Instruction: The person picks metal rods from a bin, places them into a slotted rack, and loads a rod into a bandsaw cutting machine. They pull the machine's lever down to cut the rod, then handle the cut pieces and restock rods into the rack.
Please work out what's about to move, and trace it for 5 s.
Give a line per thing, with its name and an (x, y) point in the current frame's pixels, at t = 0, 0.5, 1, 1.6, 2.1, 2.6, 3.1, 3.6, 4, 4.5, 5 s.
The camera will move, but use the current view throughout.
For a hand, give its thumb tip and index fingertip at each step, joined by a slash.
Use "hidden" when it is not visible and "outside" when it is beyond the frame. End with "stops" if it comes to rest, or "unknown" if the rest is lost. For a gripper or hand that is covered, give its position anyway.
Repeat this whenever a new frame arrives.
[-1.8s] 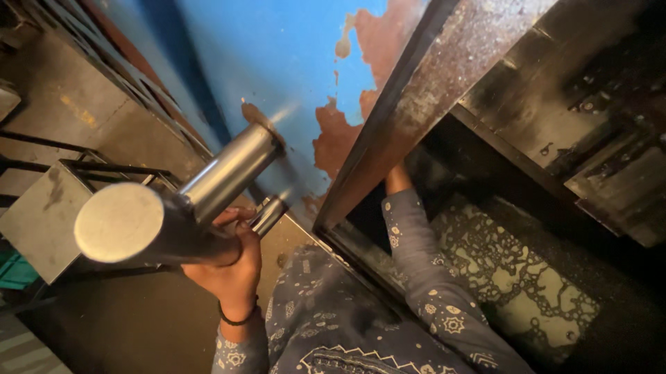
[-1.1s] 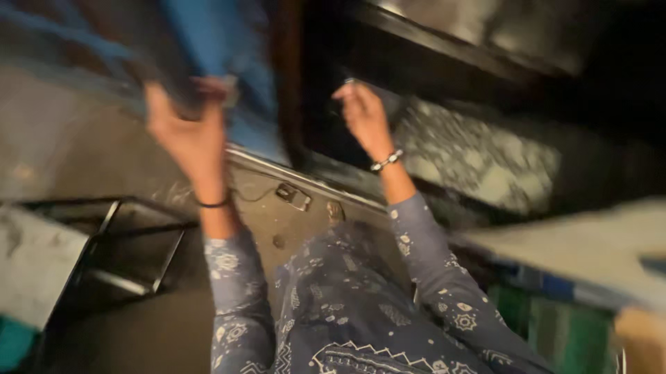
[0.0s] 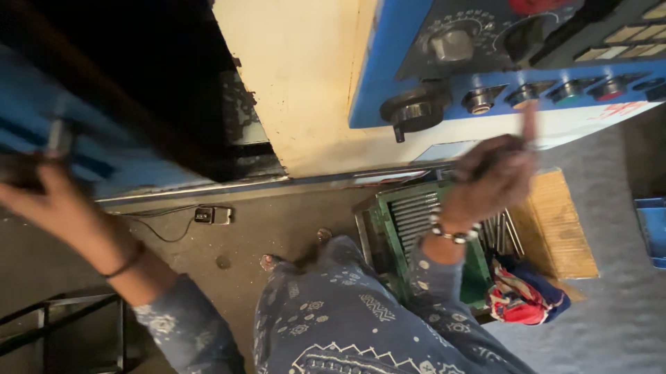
blue sliding machine door with chipped paint: (68, 135) (108, 139) (184, 235) stops
steel rod: (484, 168) (493, 184) (344, 327) (397, 314) (275, 333) outside outside outside outside outside outside
left hand: (55, 164)/outside (265, 217)/(203, 186) (358, 325)/(362, 306) (390, 324)/(393, 314) (265, 349)/(256, 339) outside outside outside outside outside outside
right hand: (520, 151)/(529, 107) (490, 150)/(483, 137) (340, 325)/(343, 315) (393, 310)/(392, 317) (276, 335)/(278, 339) outside outside outside outside outside outside

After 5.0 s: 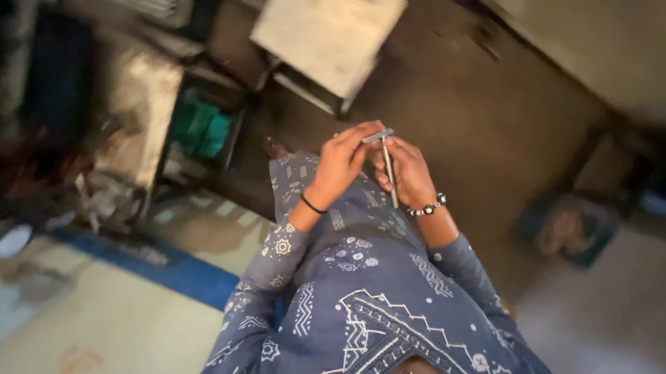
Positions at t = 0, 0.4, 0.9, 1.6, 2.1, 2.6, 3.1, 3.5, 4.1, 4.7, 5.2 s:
steel rod: (389, 172) (489, 217) (610, 229) outside outside hidden hidden hidden hidden hidden hidden
steel rod: hidden hidden hidden hidden hidden outside (507, 180) (377, 147) (236, 150) (123, 138) (134, 84)
small flat metal gauge plate: (377, 136) (516, 181) (635, 159) outside outside (604, 168) (505, 210) (374, 191) (212, 199) (128, 148) (127, 113)
left hand: (364, 143)/(378, 126) (506, 180)/(536, 176) (633, 164)/(650, 162) outside outside (619, 151)/(620, 146) (510, 206)/(511, 200) (374, 187)/(371, 182) (196, 191)/(192, 190) (108, 142)/(107, 139) (162, 129)/(128, 99)
right hand: (391, 141)/(375, 147) (510, 190)/(492, 190) (632, 229)/(627, 222) outside outside outside (511, 179)/(503, 177) (375, 140)/(371, 142) (228, 147)/(225, 148) (124, 139)/(108, 134) (124, 88)/(138, 91)

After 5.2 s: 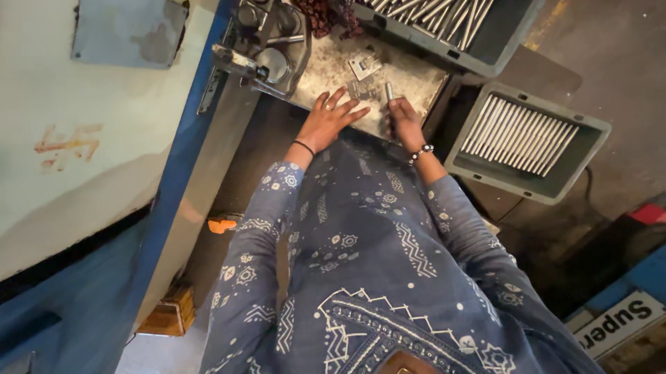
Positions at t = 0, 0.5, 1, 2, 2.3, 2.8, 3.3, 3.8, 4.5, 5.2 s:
steel rod: (391, 104) (396, 101) (389, 101) (399, 92) (403, 75) (386, 92) (401, 93) (486, 123) (506, 139) hidden
small flat metal gauge plate: (362, 91) (346, 109) (373, 96) (348, 48) (375, 60) (370, 86) (388, 93) (370, 90) (348, 96) (348, 96)
small notched metal gauge plate: (364, 66) (364, 66) (364, 66) (361, 44) (377, 66) (371, 91) (390, 97) (375, 84) (357, 57) (357, 57)
left hand: (344, 124)/(376, 101) (350, 118)/(358, 109) (380, 101)/(385, 90) (361, 46)/(360, 28) (383, 55)/(381, 49) (382, 65)/(392, 70) (405, 73)/(417, 75) (380, 63)/(377, 64) (340, 76)/(342, 61) (320, 74)/(313, 59)
right hand: (388, 94)/(383, 103) (390, 93)/(385, 101) (389, 97)/(379, 103) (391, 88)/(394, 88) (394, 69)/(396, 68) (383, 85)/(375, 92) (404, 90)/(396, 103) (474, 114)/(469, 126) (526, 140)/(518, 131) outside

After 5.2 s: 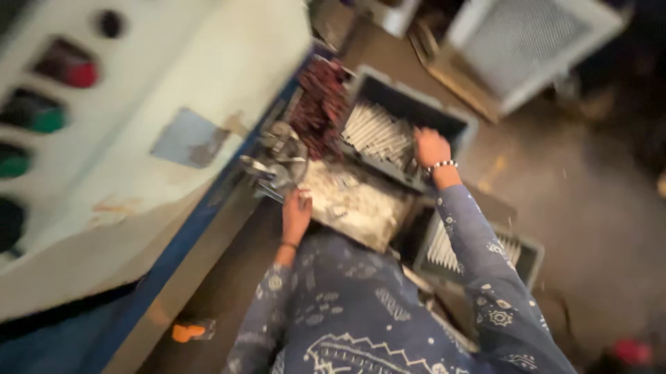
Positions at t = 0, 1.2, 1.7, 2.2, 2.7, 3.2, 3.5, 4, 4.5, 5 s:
blue sliding machine door with grid windows: (62, 338) (62, 338) outside outside outside outside outside outside outside outside
steel rod: (418, 140) (167, 289) outside outside outside outside outside outside outside outside
left hand: (312, 191)/(308, 181) outside outside outside outside outside outside outside outside outside
right hand: (413, 137)/(409, 126) (140, 292)/(130, 279) outside outside outside outside outside outside outside outside

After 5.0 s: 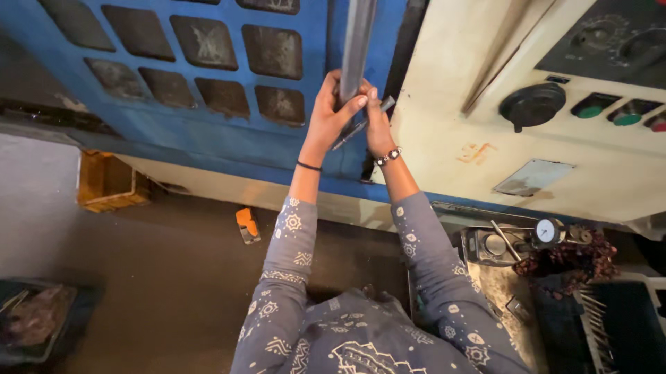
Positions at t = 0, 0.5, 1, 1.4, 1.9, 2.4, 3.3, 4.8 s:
steel rod: (362, 124) (359, 127) (360, 128) (356, 130) (355, 131) stops
left hand: (365, 98)/(355, 76) (355, 99)/(353, 75) (359, 89)/(354, 73) (355, 92)/(351, 76) (355, 94)/(351, 77) (355, 95)/(351, 78) (351, 96)/(346, 77) (348, 96)/(344, 78)
right hand: (374, 86)/(354, 75) (366, 89)/(350, 73) (357, 89)/(344, 76) (353, 91)/(343, 74) (354, 93)/(343, 76) (354, 98)/(343, 79) (349, 99)/(341, 80) (346, 102)/(337, 85)

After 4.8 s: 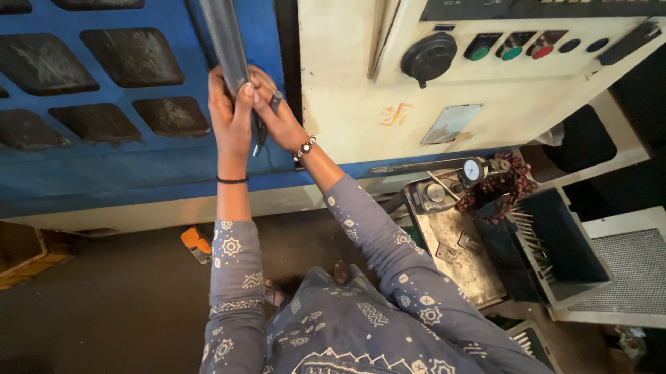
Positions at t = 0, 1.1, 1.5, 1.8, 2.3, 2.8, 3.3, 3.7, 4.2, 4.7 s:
steel rod: (266, 125) (267, 122) (269, 123) (273, 123) (271, 130) (263, 134) (262, 135) (266, 137) (283, 130) (281, 125)
left hand: (249, 85)/(239, 66) (250, 83)/(240, 65) (255, 83)/(245, 65) (261, 84)/(251, 66) (260, 91)/(251, 69) (253, 97)/(240, 77) (247, 95)/(236, 80) (256, 99)/(241, 79) (271, 104)/(252, 79) (266, 101)/(245, 79)
right hand: (250, 92)/(234, 75) (251, 92)/(237, 70) (257, 90)/(243, 69) (265, 90)/(252, 71) (270, 97)/(261, 75) (257, 104)/(240, 87) (249, 111)/(237, 86) (257, 113)/(245, 85) (268, 108)/(258, 86) (264, 107)/(251, 88)

